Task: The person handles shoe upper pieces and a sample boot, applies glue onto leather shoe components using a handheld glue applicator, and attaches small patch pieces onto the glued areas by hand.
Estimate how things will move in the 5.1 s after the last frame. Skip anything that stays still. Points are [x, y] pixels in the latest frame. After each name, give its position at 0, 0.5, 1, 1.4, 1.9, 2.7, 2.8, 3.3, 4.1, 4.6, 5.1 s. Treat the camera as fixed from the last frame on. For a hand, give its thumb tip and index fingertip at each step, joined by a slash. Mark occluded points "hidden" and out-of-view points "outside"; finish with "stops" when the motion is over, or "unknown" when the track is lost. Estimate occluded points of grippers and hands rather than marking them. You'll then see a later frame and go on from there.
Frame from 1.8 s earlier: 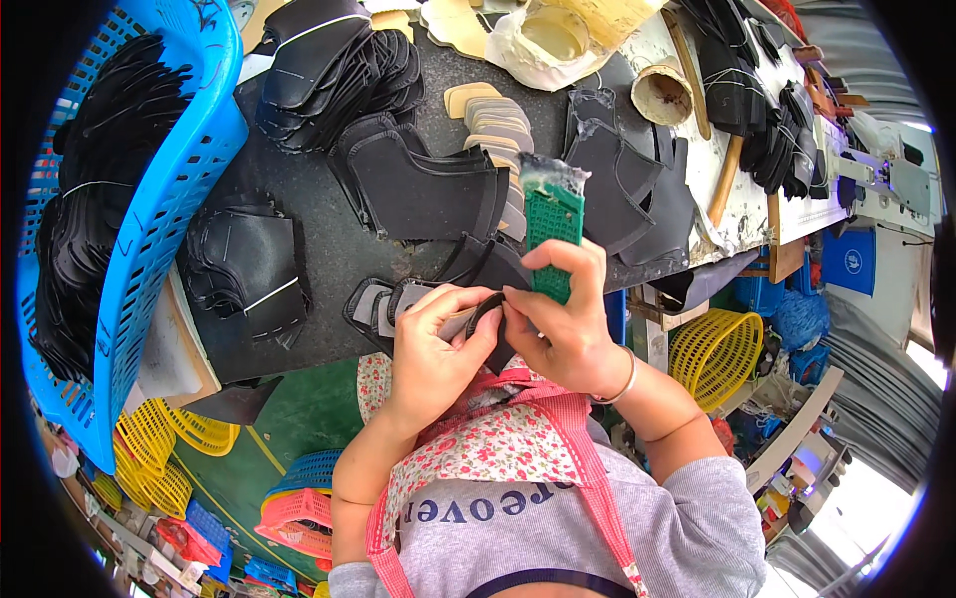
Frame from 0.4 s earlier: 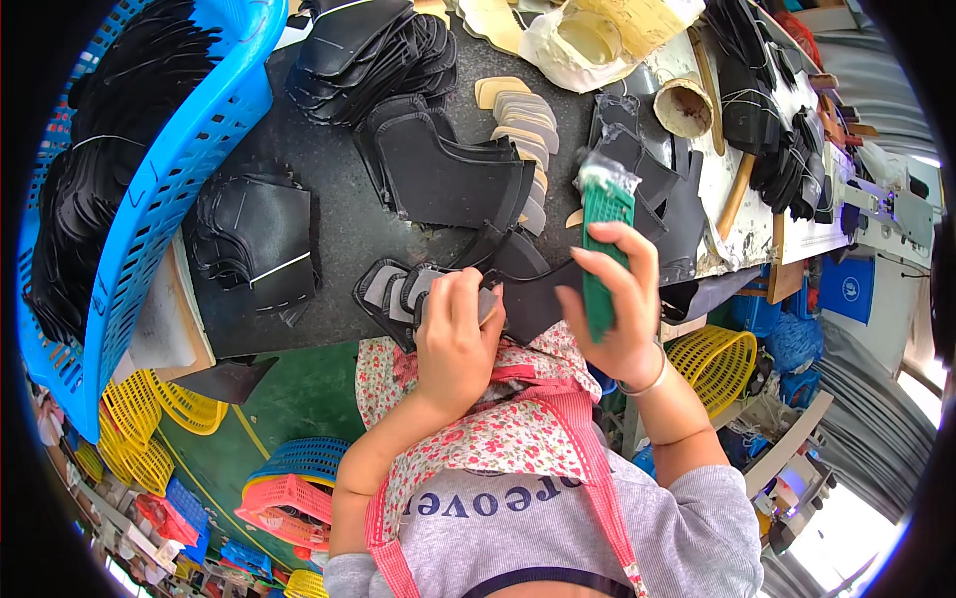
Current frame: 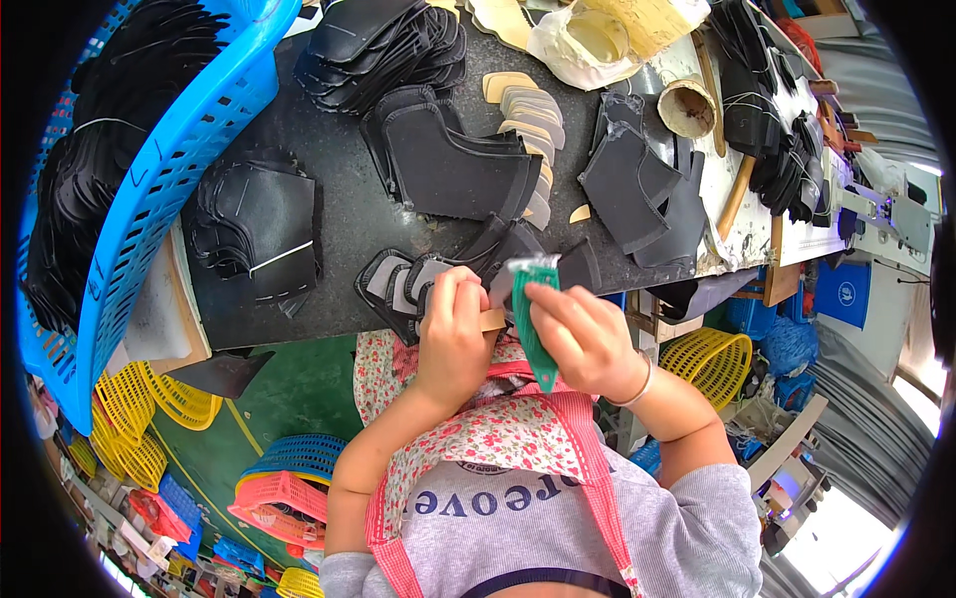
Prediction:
green glue brush: [536, 317] [545, 321] [545, 300] [571, 289] [593, 212] [699, 167] [712, 154] [643, 21] [634, 15] stops
black leather shoe upper piece: [511, 299] [511, 308] [512, 300] [524, 297] [523, 302] [617, 215] stops
small grey patch: [490, 315] [486, 304] [490, 304] [487, 297] [482, 301] [447, 303] [445, 303] [441, 254] [577, 154] [557, 248] [519, 367]
left hand: [499, 299]/[480, 297] [497, 301]/[489, 247] [483, 310]/[479, 276] [494, 297]/[477, 273] [488, 294]/[479, 279] [472, 297]/[456, 276] [477, 296]/[453, 281] [465, 259]/[453, 244] [456, 220]/[448, 196] [507, 349]/[485, 350] [505, 408]/[493, 411]
right hand: [546, 343]/[539, 309] [538, 340]/[547, 310] [534, 309]/[544, 295] [546, 300]/[565, 282] [531, 299]/[539, 254] [630, 211]/[650, 189] [646, 183]/[679, 140] [639, 11]/[673, 22] [600, 159]/[589, 156] [597, 252]/[590, 255] [548, 365]/[541, 376]

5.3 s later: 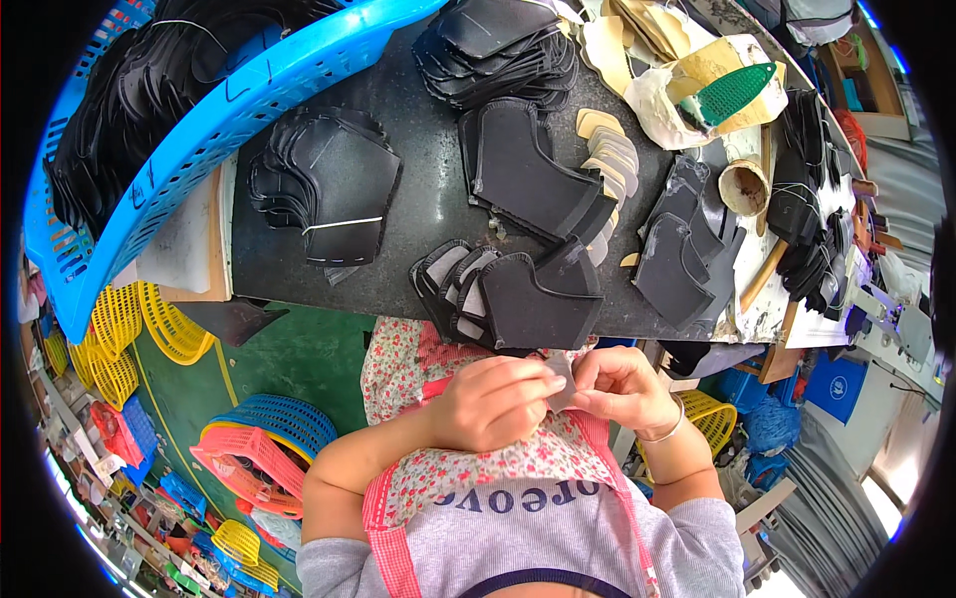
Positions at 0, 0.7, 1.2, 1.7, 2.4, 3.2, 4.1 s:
small grey patch: [559, 381] [534, 369] [512, 278] [512, 277] [513, 272] hidden [514, 277]
small grey patch: hidden hidden hidden hidden hidden [522, 271] [680, 372]
tan patch backing paper: hidden [569, 398] [557, 363] [546, 331] [544, 336] hidden hidden
left hand: [544, 412]/[526, 411] [512, 385]/[489, 398] [509, 348]/[488, 333] [509, 342]/[491, 334] [510, 339]/[490, 334] [513, 267]/[499, 258] [668, 378]/[674, 372]
right hand: [572, 396]/[570, 401] [556, 375]/[557, 368] [534, 277]/[534, 281] [533, 275]/[535, 280] [525, 277]/[534, 278] [634, 400]/[648, 404] [764, 331]/[746, 329]

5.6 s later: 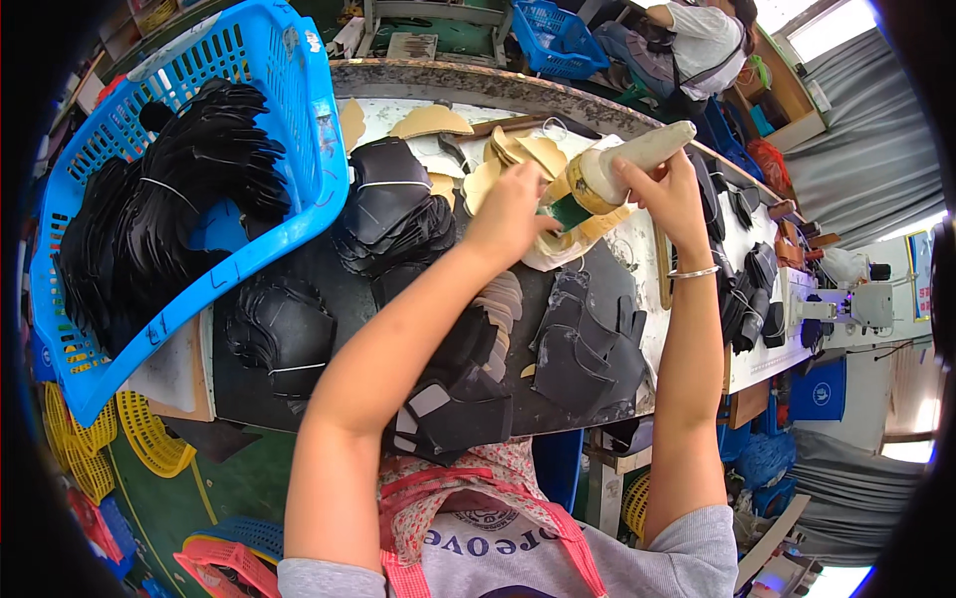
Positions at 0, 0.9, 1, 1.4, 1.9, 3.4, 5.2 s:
black leather shoe upper piece: [456, 341] [433, 326] [449, 369] [455, 413] [454, 416] [454, 416] [448, 432]
small grey patch: hidden hidden hidden hidden [464, 460] [464, 464] [470, 355]
off-white plastic cone: [624, 164] [577, 199] stops
left hand: [553, 224]/[537, 184] [419, 363]/[411, 363] [434, 422]/[419, 432] [461, 471]/[457, 469] [473, 467]/[457, 460] [481, 500]/[453, 475] [433, 425]/[421, 406]
right hand: [615, 161]/[638, 147] [576, 231]/[606, 211] [558, 286]/[571, 263] [484, 430]/[488, 397] [480, 460]/[482, 457] [520, 484]/[522, 474] [456, 407]/[477, 370]

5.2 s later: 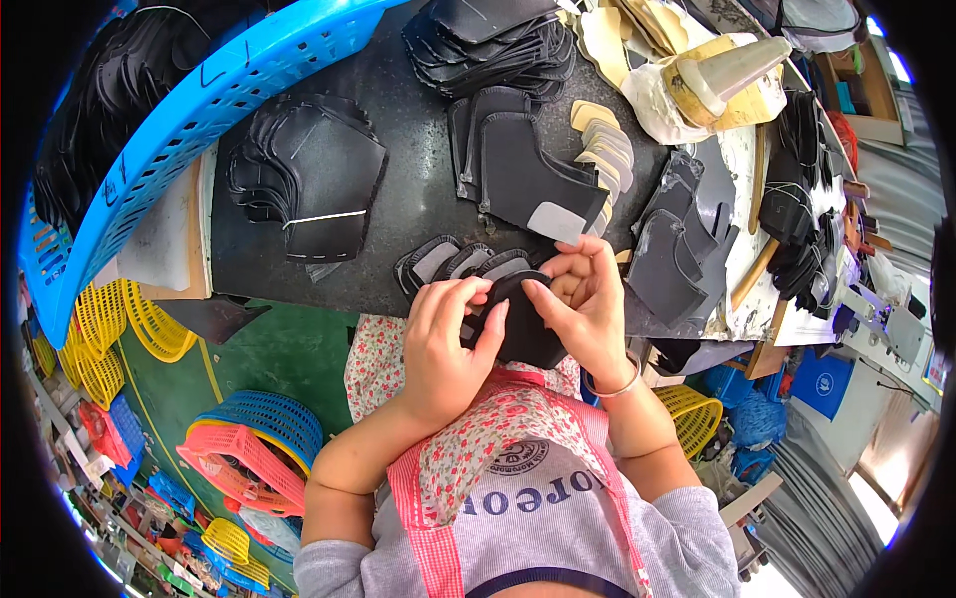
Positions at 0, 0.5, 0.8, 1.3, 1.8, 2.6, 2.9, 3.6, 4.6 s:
black leather shoe upper piece: [523, 321] [518, 334] [518, 340] [522, 338] [550, 333] [540, 336] [546, 343] [545, 342] [520, 345]
small grey patch: [556, 223] [535, 263] [537, 268] [562, 254] [590, 278] [584, 277] [583, 268] [570, 281] [562, 253]
left hand: [497, 307]/[489, 282] [494, 295]/[491, 287] [496, 288]/[489, 284] [498, 319]/[484, 299] [527, 387]/[533, 376] [513, 368]/[518, 359] [529, 337]/[527, 325] [528, 344]/[531, 332] [499, 311]/[507, 295]
right hand: [528, 287]/[561, 243] [519, 301]/[542, 281] [516, 305]/[545, 284] [525, 308]/[564, 271] [557, 338]/[590, 294] [551, 333]/[588, 288] [550, 324]/[586, 284] [538, 331]/[575, 293] [530, 304]/[567, 273]

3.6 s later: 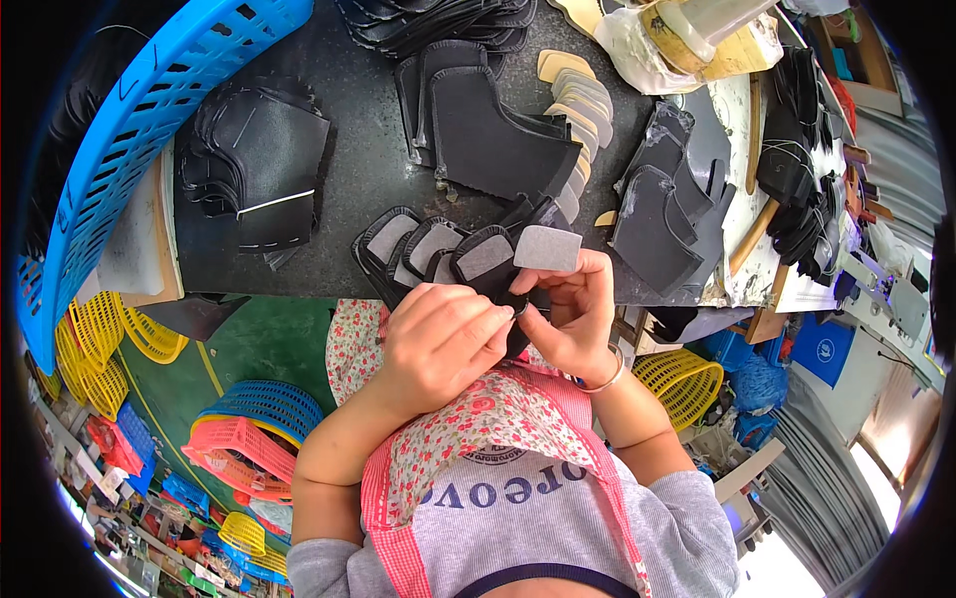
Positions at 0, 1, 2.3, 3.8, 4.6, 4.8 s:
black leather shoe upper piece: [518, 318] [491, 322] [505, 320] [518, 309] [519, 293] [515, 293]
small grey patch: [547, 248] [537, 218] [551, 267] [766, 244] hidden hidden
wooden-handled hammer: [753, 235] [753, 235] [753, 235] [763, 227] [880, 104] [847, 62]
left hand: [503, 321]/[503, 308] [469, 286]/[478, 267] [491, 281]/[496, 265] [505, 281]/[486, 261] [487, 275]/[479, 258] [483, 279]/[474, 265]
right hand: [515, 304]/[552, 261] [504, 276]/[544, 239] [509, 278]/[553, 258] [734, 239]/[762, 248] [863, 90]/[882, 107] [833, 60]/[851, 71]

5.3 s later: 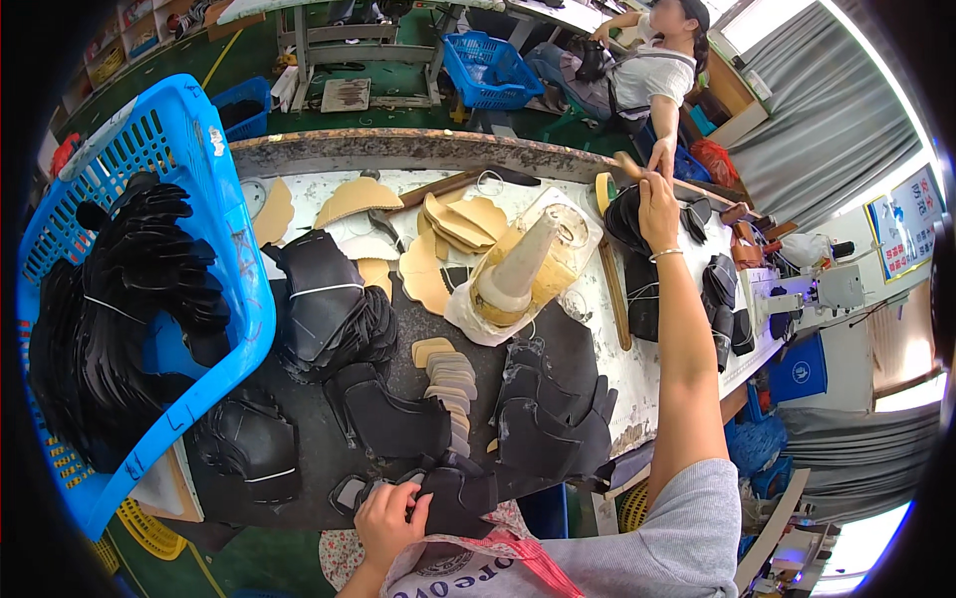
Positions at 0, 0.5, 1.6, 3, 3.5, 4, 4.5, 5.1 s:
black leather shoe upper piece: [453, 502] [451, 501] [445, 522] [446, 522] [451, 528] [442, 515] stops
wooden-handled hammer: [635, 170] [671, 165] hidden hidden hidden hidden hidden hidden
left hand: [426, 497]/[416, 492] [425, 487]/[417, 481] [421, 504]/[420, 492] [423, 511]/[420, 503] [429, 519]/[422, 507] [416, 499]/[415, 491] [365, 401]/[348, 386] [367, 408]/[361, 398]
right hand: [642, 179]/[650, 182] [653, 276]/[650, 266] [443, 498]/[437, 494] [440, 506]/[432, 500] [446, 512]/[438, 502] [439, 500]/[434, 486] [393, 401]/[390, 379] [384, 411]/[376, 391]

